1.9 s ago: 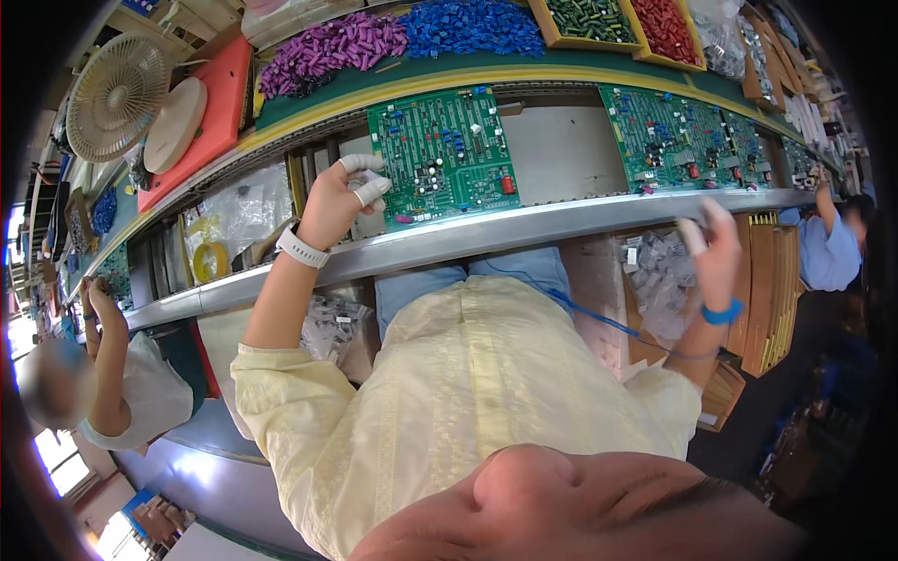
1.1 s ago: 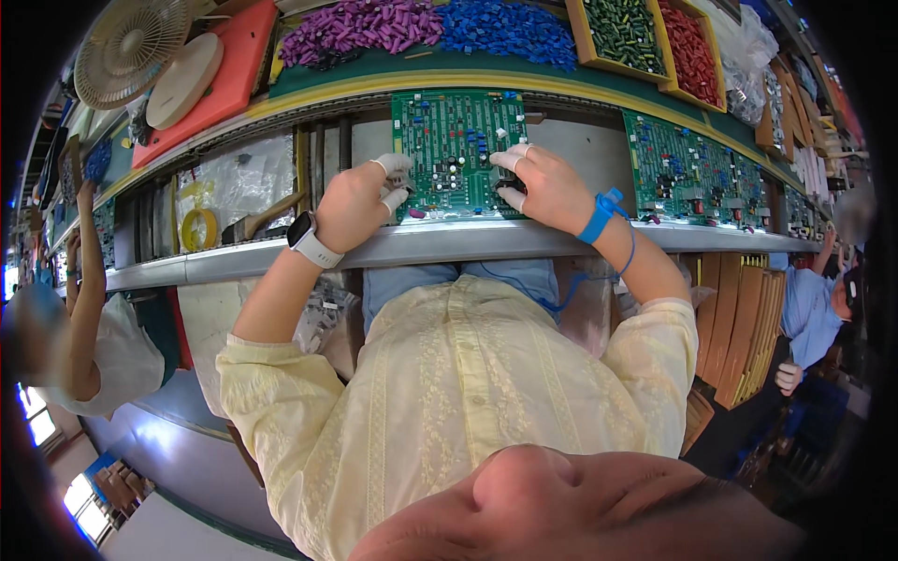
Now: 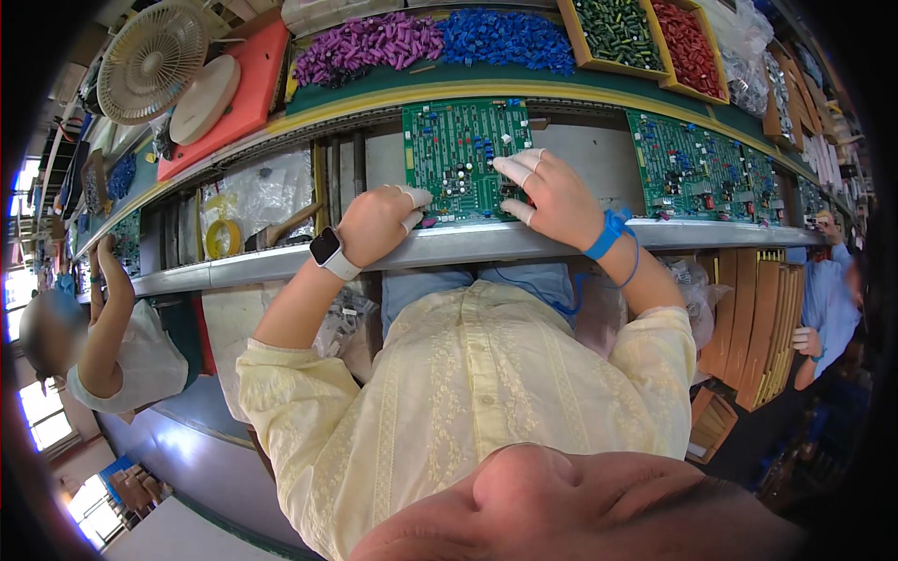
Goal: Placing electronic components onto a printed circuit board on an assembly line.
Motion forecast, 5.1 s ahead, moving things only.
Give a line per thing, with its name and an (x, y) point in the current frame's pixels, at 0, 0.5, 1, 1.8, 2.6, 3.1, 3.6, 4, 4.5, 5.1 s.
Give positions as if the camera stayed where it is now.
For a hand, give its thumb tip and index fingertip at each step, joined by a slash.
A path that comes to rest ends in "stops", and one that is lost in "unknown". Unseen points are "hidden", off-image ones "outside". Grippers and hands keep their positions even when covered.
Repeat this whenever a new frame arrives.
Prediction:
green circuit board: (469, 161) (469, 161) (497, 157) (598, 159) (630, 160) (682, 166) stops
green circuit board: (126, 243) (126, 243) (126, 243) (126, 243) (191, 219) (195, 218) (229, 207) (300, 190) (414, 164) (434, 167)
left hand: (414, 217)/(422, 202) (412, 210)/(420, 192) (387, 176)/(398, 151) (261, 205)/(248, 186) (184, 229)/(176, 222) (180, 231)/(181, 222) (202, 222)/(205, 210) (267, 208)/(275, 195) (380, 179)/(396, 168) (376, 99)/(383, 86)
right hand: (510, 199)/(500, 165) (413, 279)/(403, 260) (410, 262)/(420, 232) (537, 229)/(547, 196) (585, 202)/(593, 189) (644, 192)/(655, 188) (606, 177)/(617, 171) (551, 165)/(553, 150) (431, 212)/(422, 204) (449, 203)/(438, 198)

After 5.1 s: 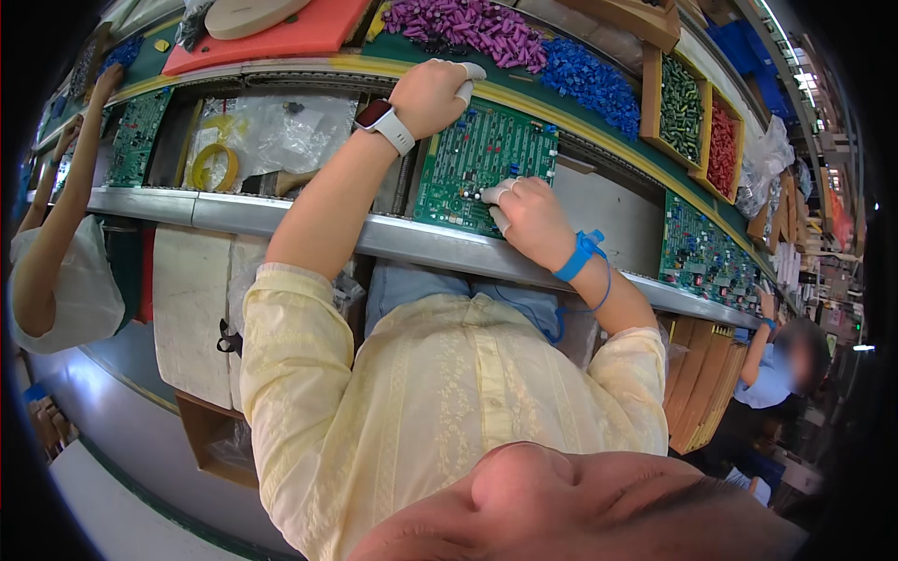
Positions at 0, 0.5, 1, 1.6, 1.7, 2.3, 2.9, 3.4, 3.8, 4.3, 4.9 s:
red capacitor: hidden hidden hidden hidden hidden hidden hidden hidden hidden (694, 168) (567, 228)
right hand: (497, 213)/(490, 204) (509, 212)/(505, 204) (489, 191)/(487, 180) (484, 186)/(475, 183) (484, 187)/(476, 184) (504, 176)/(497, 163) (714, 170)/(713, 165) (697, 157)/(706, 151) (707, 160)/(712, 158) (691, 155)/(694, 147) (561, 233)/(561, 218)

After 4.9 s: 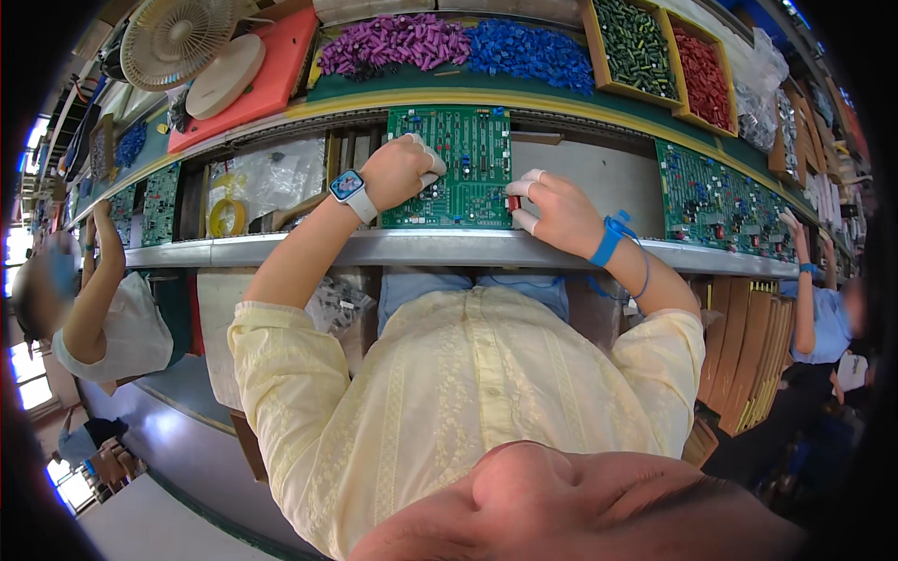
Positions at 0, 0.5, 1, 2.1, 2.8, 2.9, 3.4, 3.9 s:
blue capacitor: hidden hidden hidden (509, 101) (472, 143) stops
left hand: (431, 177)/(438, 173) (448, 165)/(453, 154) (501, 69)/(499, 62) (454, 144)/(458, 140) (455, 151)/(456, 148) stops
right hand: (520, 210)/(515, 195) (515, 212)/(516, 201) (512, 208)/(509, 193) (512, 98)/(518, 98) (478, 150)/(474, 142) stops

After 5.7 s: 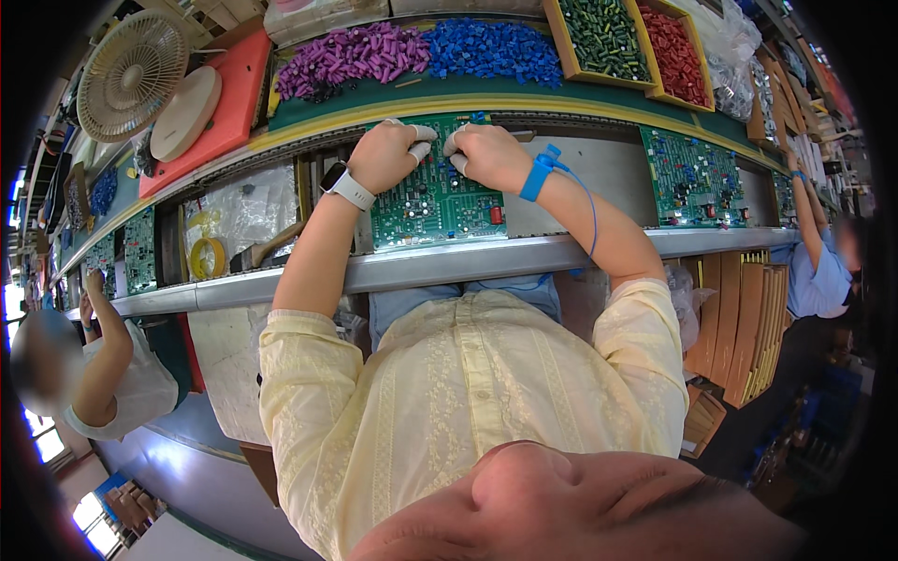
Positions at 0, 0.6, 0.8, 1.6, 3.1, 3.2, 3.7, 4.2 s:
purple capacitor: hidden hidden hidden (379, 71) (387, 238) (393, 238) stops
blue capacitor: hidden hidden (446, 72) (450, 147) (459, 173) stops
right hand: (459, 161)/(450, 155) (443, 77)/(446, 70) (445, 81)/(449, 76) (449, 155)/(450, 149) (561, 42)/(559, 38) (603, 38)/(603, 36) (598, 46)/(602, 36) (612, 44)/(613, 35)

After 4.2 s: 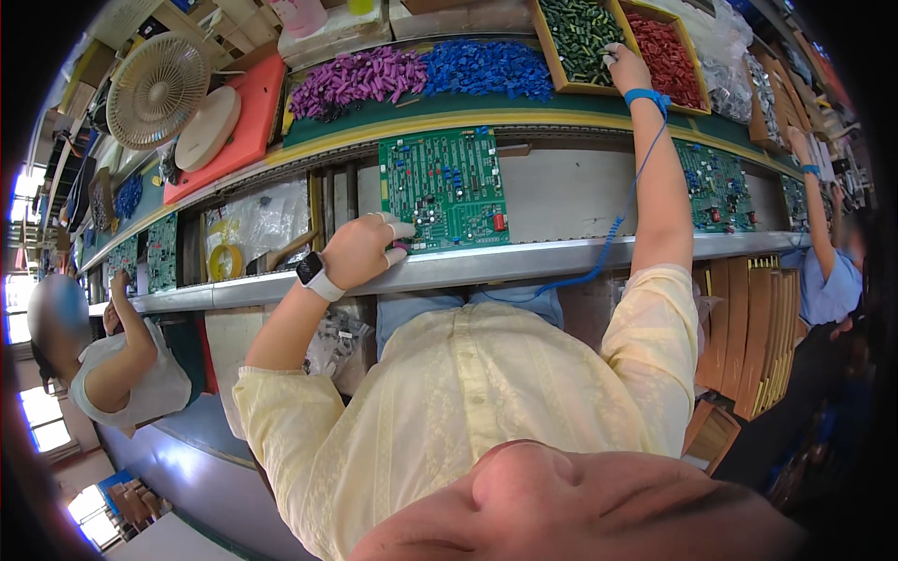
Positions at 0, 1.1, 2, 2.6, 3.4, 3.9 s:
dark green capacitor: (608, 55) (441, 191) (448, 179) (450, 178) (452, 187) hidden
left hand: (401, 250)/(410, 234) (395, 217)/(394, 205) (424, 207)/(427, 196) (420, 209)/(424, 197) (425, 208)/(439, 201) (327, 242)/(325, 217)
right hand: (609, 55)/(609, 46) (454, 197)/(437, 186) (460, 184)/(442, 177) (454, 188)/(447, 176) (461, 191)/(452, 186) (462, 191)/(454, 188)

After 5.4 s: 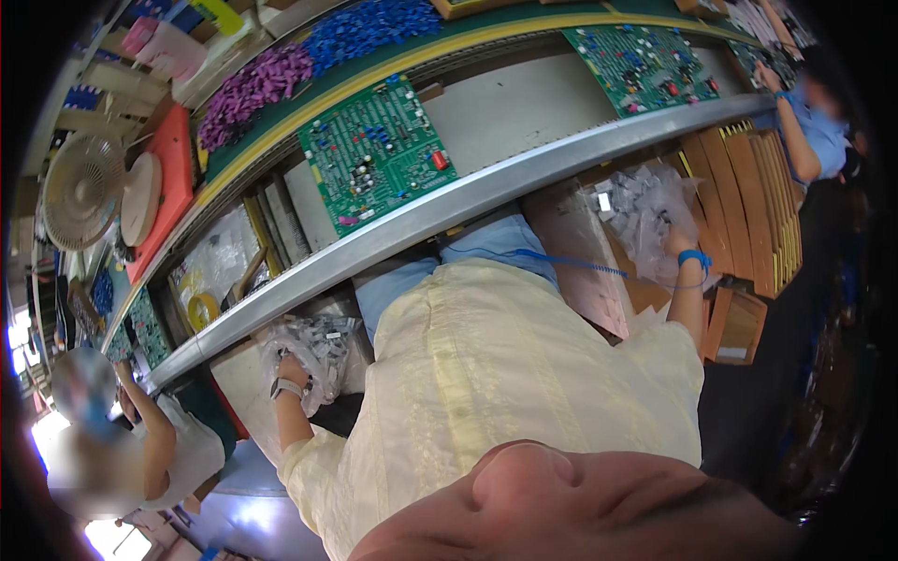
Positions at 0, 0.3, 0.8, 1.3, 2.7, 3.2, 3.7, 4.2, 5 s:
small gray and black component: hidden hidden (244, 350) (296, 222) (337, 209) (342, 212) hidden hidden hidden
left hand: (298, 364)/(293, 354) (296, 374)/(295, 371) (256, 356)/(247, 338) (291, 228)/(288, 211) (329, 236)/(343, 211) (334, 240)/(345, 208) (332, 245)/(340, 206) (333, 249)/(341, 209) (315, 376)/(310, 378)
right hand: (657, 234)/(658, 228) (639, 229)/(643, 225) (646, 241)/(645, 238) (664, 225)/(668, 221) (417, 154)/(391, 137) (414, 161)/(406, 150) (406, 167)/(405, 149) (409, 170)/(409, 151) (349, 281)/(320, 244)

